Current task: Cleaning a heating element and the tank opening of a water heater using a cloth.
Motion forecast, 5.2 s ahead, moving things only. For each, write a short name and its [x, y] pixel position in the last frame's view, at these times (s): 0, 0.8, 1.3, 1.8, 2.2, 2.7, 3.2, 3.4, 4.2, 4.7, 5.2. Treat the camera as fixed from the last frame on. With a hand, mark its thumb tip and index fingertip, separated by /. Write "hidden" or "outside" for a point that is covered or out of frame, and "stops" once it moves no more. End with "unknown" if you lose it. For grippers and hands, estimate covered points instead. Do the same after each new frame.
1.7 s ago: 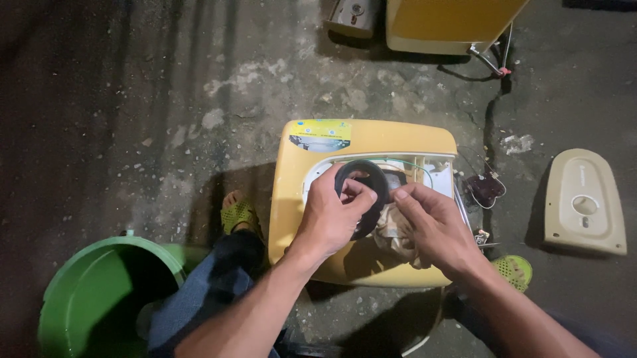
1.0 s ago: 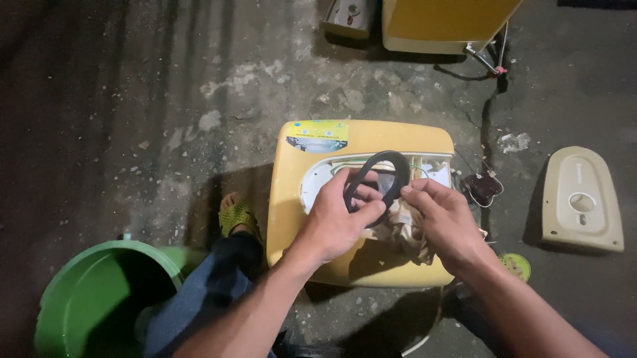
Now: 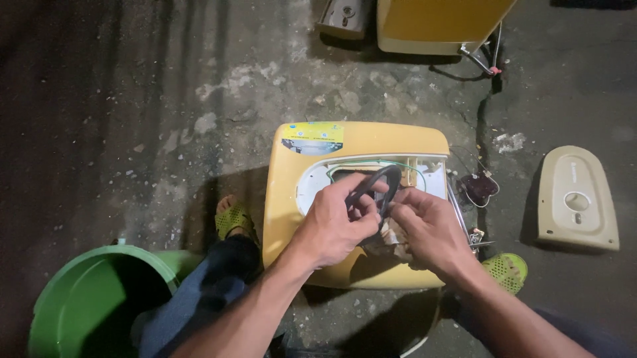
black rubber gasket ring: [375, 197] [377, 176] [374, 174] [381, 176] [344, 170] [354, 188] [362, 201] [361, 200] [373, 204] [365, 183] [357, 181]
crumpled beige cloth: [394, 239] [394, 238] [387, 240] [389, 239] [405, 228] [387, 237] [430, 202] [393, 230] [409, 228] [394, 240] [383, 231]
left hand: [375, 218]/[381, 194] [362, 188]/[355, 169] [378, 192]/[366, 193] [365, 190]/[359, 188] [326, 160]/[328, 176] [358, 177]/[351, 181] [372, 188]/[364, 198] [374, 180]/[367, 191] [386, 207]/[378, 197] [375, 180]/[373, 195] [350, 156]/[364, 191]
right hand: [392, 205]/[389, 218] [387, 195]/[390, 212] [385, 200]/[377, 207] [384, 199]/[382, 213] [420, 170]/[413, 189] [372, 223]/[376, 216] [418, 179]/[439, 174] [382, 218]/[396, 204] [392, 208]/[398, 198] [381, 218]/[381, 219] [366, 220]/[378, 213]

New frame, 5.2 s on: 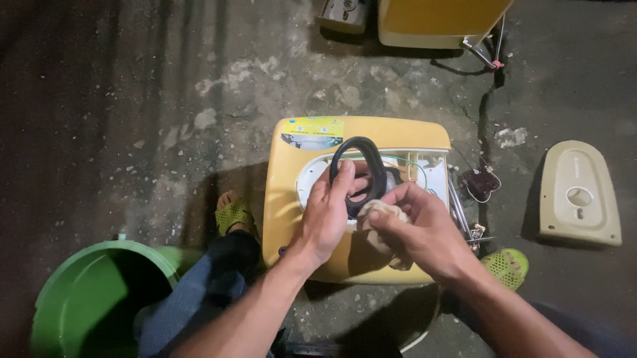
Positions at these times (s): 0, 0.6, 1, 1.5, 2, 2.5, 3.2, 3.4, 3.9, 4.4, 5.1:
black rubber gasket ring: [358, 177] [371, 193] [377, 187] [366, 190] [381, 193] [376, 191] [371, 198] [378, 208] [393, 185] [382, 200] [380, 201]
crumpled beige cloth: [384, 228] [402, 213] [393, 222] [409, 208] [401, 220] [427, 195] [410, 206] [410, 211] [414, 221] [420, 214] [408, 218]
left hand: [351, 152]/[365, 187] [376, 170]/[380, 186] [377, 167]/[375, 172] [373, 168]/[375, 177] [384, 182]/[390, 184] [372, 188]/[384, 180] [370, 214]/[375, 165] [381, 209]/[393, 181] [398, 211]/[391, 201] [372, 210]/[385, 195] [371, 207]/[380, 187]
right hand: [367, 217]/[379, 209] [397, 202]/[408, 193] [378, 212]/[391, 202] [399, 192]/[414, 186] [381, 217]/[393, 208] [429, 168]/[441, 170] [397, 196]/[410, 180] [392, 210]/[395, 183] [401, 190]/[397, 207] [399, 202]/[404, 186] [389, 214]/[392, 214]

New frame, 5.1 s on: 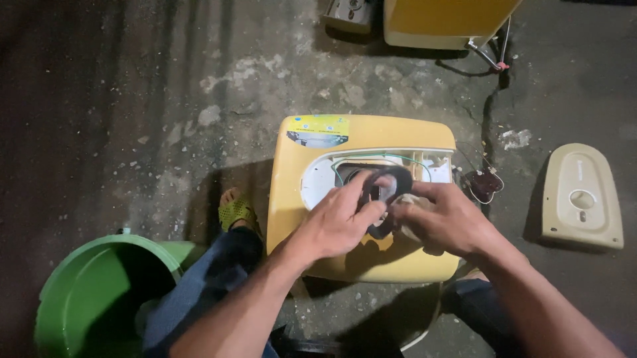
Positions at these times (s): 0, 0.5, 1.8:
black rubber gasket ring: [385, 200] [397, 180] [390, 181]
crumpled beige cloth: [412, 217] [406, 228] [428, 210]
left hand: [376, 205]/[385, 185] [380, 197]/[377, 203] [366, 193]/[361, 208]
right hand: [394, 213]/[397, 213] [395, 203]/[400, 209] [442, 175]/[436, 176]

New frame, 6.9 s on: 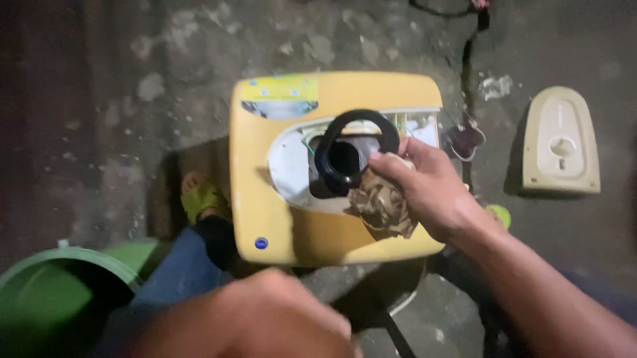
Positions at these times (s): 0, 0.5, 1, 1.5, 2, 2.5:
black rubber gasket ring: [357, 149] [367, 147] [365, 143] [344, 154] [331, 151] [343, 165]
crumpled beige cloth: [383, 201] [388, 205] [380, 211] [371, 218] [389, 189] [379, 199]
left hand: [278, 311]/[300, 314] [368, 300]/[367, 285] [343, 182]/[335, 162] [312, 120]/[344, 134] [330, 142]/[339, 156] [357, 204]/[324, 142]
right hand: [378, 157]/[380, 163] [389, 157]/[390, 160] [371, 151]/[372, 164] [355, 162]/[365, 173] [394, 150]/[401, 148] [393, 148]/[387, 156]

